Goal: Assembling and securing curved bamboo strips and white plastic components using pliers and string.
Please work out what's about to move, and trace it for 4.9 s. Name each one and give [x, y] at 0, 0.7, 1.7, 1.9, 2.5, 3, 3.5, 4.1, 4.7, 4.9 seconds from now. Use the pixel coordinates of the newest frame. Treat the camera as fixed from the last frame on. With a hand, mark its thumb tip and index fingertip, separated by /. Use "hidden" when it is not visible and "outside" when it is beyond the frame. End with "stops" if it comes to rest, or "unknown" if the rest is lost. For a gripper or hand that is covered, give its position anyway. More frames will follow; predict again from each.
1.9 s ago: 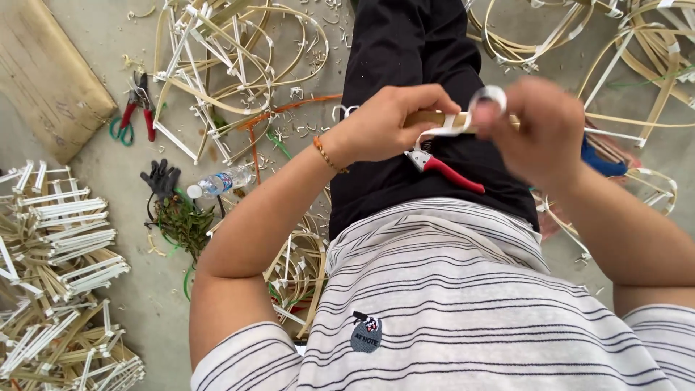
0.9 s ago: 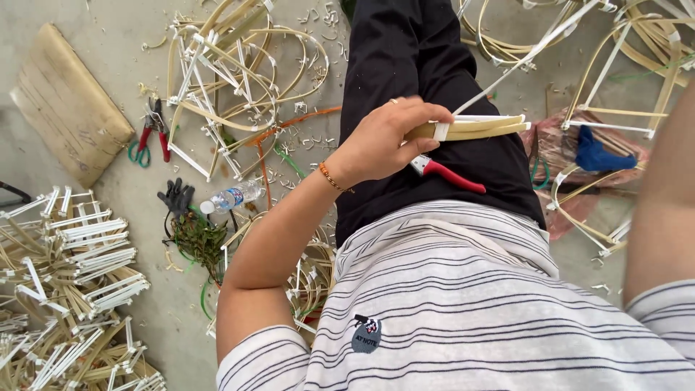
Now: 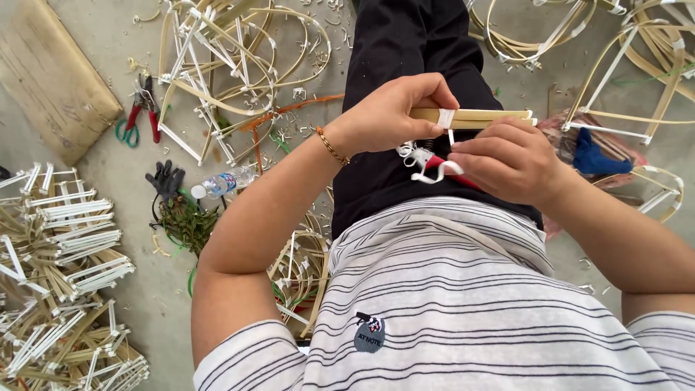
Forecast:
curved bamboo frame with white bindings: [471, 118] [492, 113] [427, 91] [432, 115] [350, 77] [471, 129] [396, 55] [446, 80] [464, 79] [416, 62]
white plastic binding strip: [450, 152] [468, 96] [380, 87] [378, 95] [508, 103] [488, 103] [434, 74] [467, 122] [455, 143] [466, 97]
green-handled scissors: [542, 166] [542, 166] [542, 166] [542, 166] [542, 166] [542, 166] [553, 146] [535, 147] [527, 173] [525, 163]
left hand: [443, 130]/[450, 109] [444, 111]/[472, 95] [363, 82]/[375, 75] [363, 89]/[375, 79] [398, 87]/[408, 79] [440, 79]/[448, 73] [426, 65]/[435, 62] [435, 81]/[451, 77] [448, 80]/[459, 68] [437, 73]/[449, 61]
right hand: [452, 169]/[450, 162] [459, 71]/[465, 88] [414, 75]/[411, 41] [377, 95]/[369, 76] [621, 129]/[621, 135] [527, 164]/[543, 153] [530, 150]/[547, 141] [501, 159]/[490, 121] [502, 198]/[482, 154] [522, 183]/[482, 165]

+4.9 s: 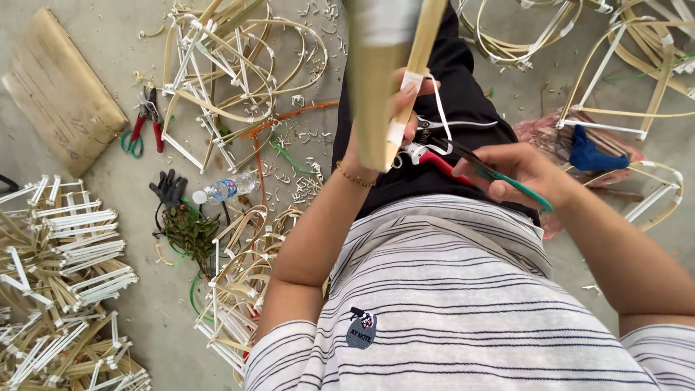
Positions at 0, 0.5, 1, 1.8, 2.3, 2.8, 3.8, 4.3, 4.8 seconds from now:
curved bamboo frame with white bindings: [389, 76] [387, 105] [471, 142] [448, 114] [452, 111] stops
white plastic binding strip: [440, 109] [430, 101] [420, 94] [432, 95] [425, 95] [423, 96] [427, 105] stops
green-handled scissors: [494, 175] [497, 166] hidden hidden [539, 138] stops
left hand: [409, 87]/[422, 74] [381, 91]/[395, 75] [403, 95]/[414, 83] [405, 107]/[421, 102] [407, 108]/[424, 101] [405, 108]/[422, 101] [412, 105]/[431, 102] [410, 108]/[428, 105] [409, 110]/[427, 110]
right hand: [495, 195]/[460, 176] [502, 167]/[473, 164] [517, 134]/[520, 112] [436, 103]/[434, 97] [422, 85]/[436, 85] [421, 94]/[430, 91] [433, 107]/[435, 97] [428, 109]/[437, 101] [433, 109]/[445, 99]

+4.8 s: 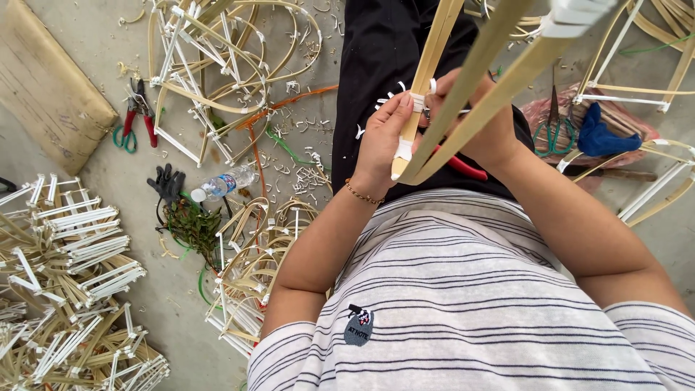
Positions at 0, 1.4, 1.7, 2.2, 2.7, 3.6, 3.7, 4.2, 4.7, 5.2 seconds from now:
curved bamboo frame with white bindings: [456, 96] [440, 86] stops
white plastic binding strip: [429, 91] [435, 101] [442, 102] [443, 97] [439, 102] stops
left hand: [406, 99]/[425, 98] [421, 110]/[437, 100] [422, 110]/[437, 101] [422, 108]/[440, 102] stops
right hand: [431, 99]/[444, 88] [434, 102]/[439, 107] [443, 106]/[459, 90] [439, 103]/[452, 92] [442, 114]/[453, 89] [436, 98]/[441, 89] [440, 100]/[440, 93] [437, 103]/[439, 96] [441, 103]/[442, 94] [445, 94]/[448, 89]

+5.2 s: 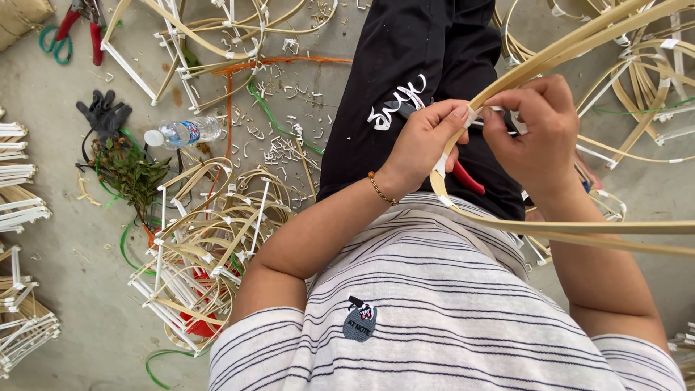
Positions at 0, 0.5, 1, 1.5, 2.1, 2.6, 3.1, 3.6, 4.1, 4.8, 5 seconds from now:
curved bamboo frame with white bindings: [483, 96] [481, 95] [477, 92] [467, 92] [460, 96] [450, 109] [376, 120] [385, 150] [369, 158] [384, 125] [387, 122]
white plastic binding strip: [476, 115] [471, 115] [467, 114] [457, 130] hidden hidden [441, 116] [437, 111] [450, 122] [438, 120] [439, 120]
green-handled scissors: hidden hidden hidden hidden hidden [564, 163] [564, 163] [528, 158] [530, 172] [500, 147] [495, 150]
left hand: [461, 110]/[477, 115] [459, 107]/[474, 118] [456, 99]/[474, 110] [449, 99]/[469, 106] [438, 102]/[454, 104] [443, 101]/[468, 101] [444, 95]/[447, 103] [420, 92]/[426, 91] [437, 84]/[448, 90] [435, 94]/[446, 106] [440, 98]/[451, 109]
right hand: [490, 109]/[496, 104] [480, 119]/[484, 115] [465, 131]/[482, 116] [467, 164]/[474, 157] [440, 163]/[436, 148] [489, 134]/[480, 136] [581, 136]/[587, 131] [520, 170]/[536, 157] [508, 161]/[534, 134] [477, 159]/[498, 119] [469, 169]/[488, 122]

